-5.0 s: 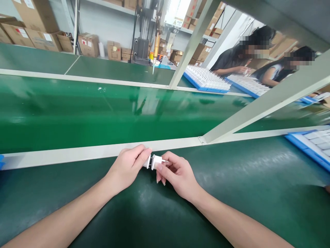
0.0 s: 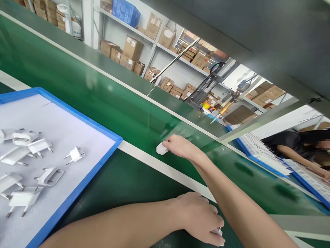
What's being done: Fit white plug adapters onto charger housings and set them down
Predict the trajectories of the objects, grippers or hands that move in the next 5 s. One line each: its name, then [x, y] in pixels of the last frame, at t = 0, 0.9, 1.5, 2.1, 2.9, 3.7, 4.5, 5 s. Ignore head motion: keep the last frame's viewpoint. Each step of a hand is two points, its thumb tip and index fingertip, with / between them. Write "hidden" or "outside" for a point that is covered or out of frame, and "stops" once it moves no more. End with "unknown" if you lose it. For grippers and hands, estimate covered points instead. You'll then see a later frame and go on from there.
white two-pin plug adapter: [218, 232] [214, 237] [213, 245] outside outside outside outside outside
white two-pin plug adapter: [164, 146] [179, 159] [203, 173] [230, 225] [235, 229] outside outside outside
white charger housing: [161, 149] [175, 162] [197, 174] [224, 224] [226, 225] outside [220, 239] [220, 241]
left hand: [225, 244]/[210, 231] [221, 247]/[210, 231] outside/[204, 239] outside outside/[207, 247] outside outside/[221, 237] [227, 247]/[221, 239]
right hand: [165, 144]/[170, 150] [176, 154]/[180, 163] [193, 173]/[207, 178] [227, 232]/[226, 220] [233, 233]/[232, 225] outside outside/[246, 242] outside/[244, 244]

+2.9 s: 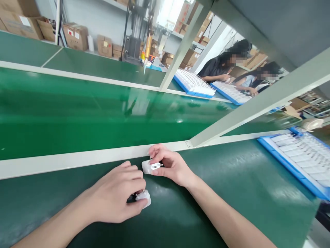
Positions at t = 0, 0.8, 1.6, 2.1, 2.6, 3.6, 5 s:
white two-pin plug adapter: [155, 166] [171, 185] [156, 184] [153, 186] [151, 185] [153, 182] [155, 172]
white charger housing: [147, 167] [158, 190] [143, 183] [142, 186] [142, 188] [143, 183] [143, 176]
left hand: [145, 196]/[133, 198] [148, 205]/[139, 195] [148, 189]/[145, 180] [147, 188]/[145, 182] [154, 194]/[142, 185] [152, 192]/[146, 182] [149, 184]/[152, 170]
right hand: [151, 172]/[153, 163] [172, 193]/[174, 181] [156, 185]/[154, 177] [153, 187]/[151, 181] [155, 181]/[150, 181] [159, 177]/[156, 183] [163, 168]/[155, 166]

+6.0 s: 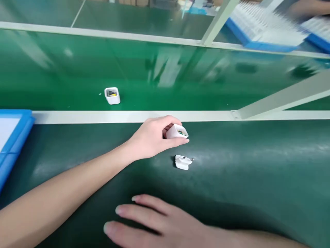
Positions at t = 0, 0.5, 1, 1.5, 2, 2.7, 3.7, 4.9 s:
white two-pin plug adapter: [183, 162] [183, 162] [183, 162] [183, 162] [183, 162] [183, 162] [183, 162] [191, 138]
white charger housing: [177, 133] [172, 133] [183, 141] [187, 141] [178, 135] [177, 143] outside outside
white charger housing: [112, 96] [112, 96] [112, 96] [112, 96] [112, 96] [112, 96] [112, 96] [191, 154]
white two-pin plug adapter: hidden hidden hidden [223, 131] [193, 131] [190, 145] outside outside
left hand: [187, 141]/[182, 130] [186, 144]/[183, 130] [184, 149]/[187, 137] [187, 149]/[187, 137] [185, 148]/[184, 138] [186, 149]/[185, 139] [197, 154]/[189, 145] [192, 143]/[184, 141]
right hand: outside/[117, 238] outside unknown

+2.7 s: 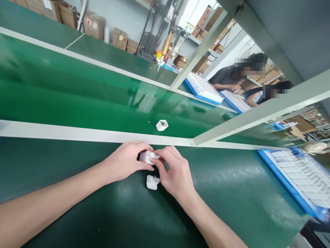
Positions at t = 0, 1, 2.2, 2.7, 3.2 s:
white two-pin plug adapter: [152, 182] [152, 182] [158, 156] [163, 169] [163, 168]
white charger housing: [146, 158] [264, 182] [249, 170] stops
white charger housing: [162, 125] [162, 125] [157, 170] [155, 170] [154, 169]
white two-pin plug adapter: [153, 158] [273, 183] [258, 170] stops
left hand: [154, 166]/[153, 157] [161, 169]/[156, 162] [158, 160]/[152, 158] [156, 177]/[157, 168] [155, 175]/[155, 169]
right hand: [157, 155]/[154, 161] [277, 166]/[279, 175] [156, 168]/[157, 148] [169, 165]/[164, 165] [163, 167]/[163, 166]

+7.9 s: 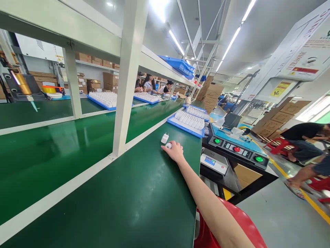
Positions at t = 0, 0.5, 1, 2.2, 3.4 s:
white two-pin plug adapter: [169, 145] [177, 140] [99, 153] [56, 190] [60, 200]
white charger housing: [168, 146] [175, 141] [100, 169] [56, 205] [50, 207]
right hand: [164, 145]/[169, 143] [171, 138]/[175, 137] [91, 178]/[103, 157] [57, 188]/[56, 187] [56, 197]/[55, 198]

